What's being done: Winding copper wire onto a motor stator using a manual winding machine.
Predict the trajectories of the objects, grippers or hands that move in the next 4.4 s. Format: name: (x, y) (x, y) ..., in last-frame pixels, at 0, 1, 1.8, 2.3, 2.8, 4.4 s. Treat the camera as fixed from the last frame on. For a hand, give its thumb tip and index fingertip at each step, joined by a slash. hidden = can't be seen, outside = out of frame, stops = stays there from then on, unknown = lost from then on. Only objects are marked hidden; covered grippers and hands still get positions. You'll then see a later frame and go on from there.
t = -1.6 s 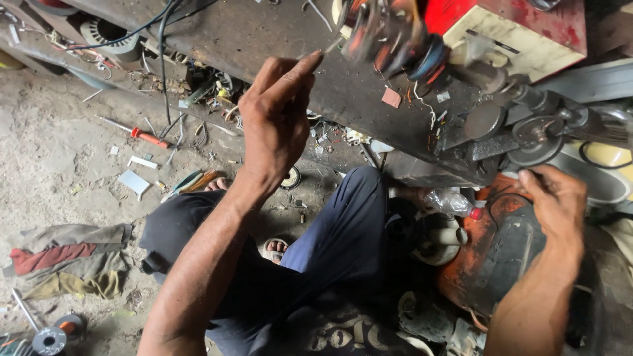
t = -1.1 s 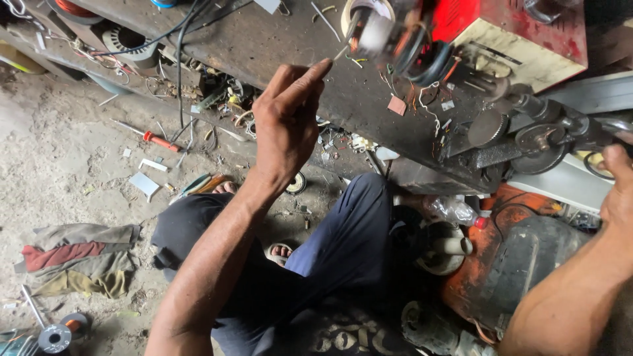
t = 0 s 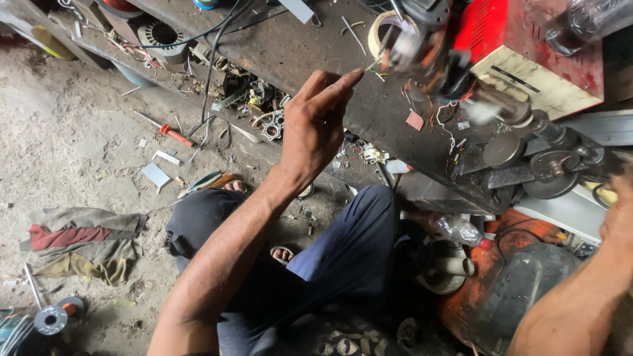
motor stator with copper coils: (425, 54) (437, 46) (440, 48) (443, 49) (441, 58) (435, 44)
winding machine crank handle: (621, 173) (626, 165) (573, 191) (542, 206) (630, 169) (626, 156)
thin copper wire with guide tube: (370, 67) (369, 59) (367, 61) (367, 61) (369, 63) (364, 56)
left hand: (346, 95)/(362, 71) (343, 93)/(360, 66) (342, 90)/(359, 67) (343, 89)/(357, 67) (343, 92)/(359, 67) (339, 84)/(355, 62)
right hand: (614, 174)/(615, 160) (607, 172)/(624, 146) unknown

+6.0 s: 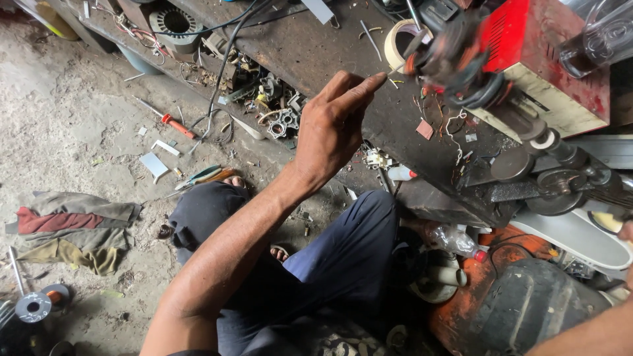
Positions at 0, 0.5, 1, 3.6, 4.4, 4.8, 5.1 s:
winding machine crank handle: hidden (540, 219) (614, 192) (604, 189) (616, 189) (550, 232) (632, 201)

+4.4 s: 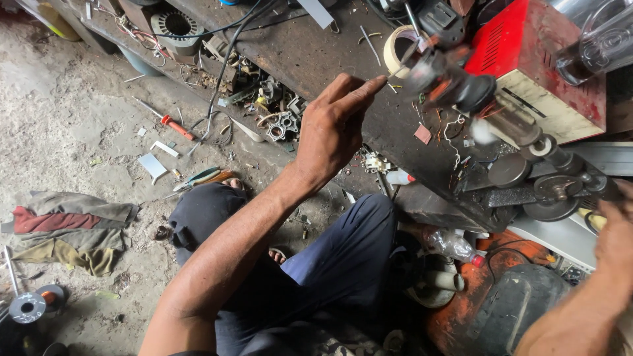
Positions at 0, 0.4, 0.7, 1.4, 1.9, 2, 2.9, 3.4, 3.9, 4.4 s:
winding machine crank handle: (611, 198) (546, 239) (627, 210) (617, 240) (541, 233) (549, 244) (615, 243) (539, 234) (601, 202) (600, 250)
right hand: (595, 201)/(613, 186) (551, 253)/(551, 233) (623, 226)/(624, 209) (619, 249)/(619, 228) (539, 244)/(542, 230) (558, 264)/(558, 242) (617, 253)/(618, 233) (540, 243)/(538, 231) (599, 207)/(604, 200) (606, 259)/(605, 240)

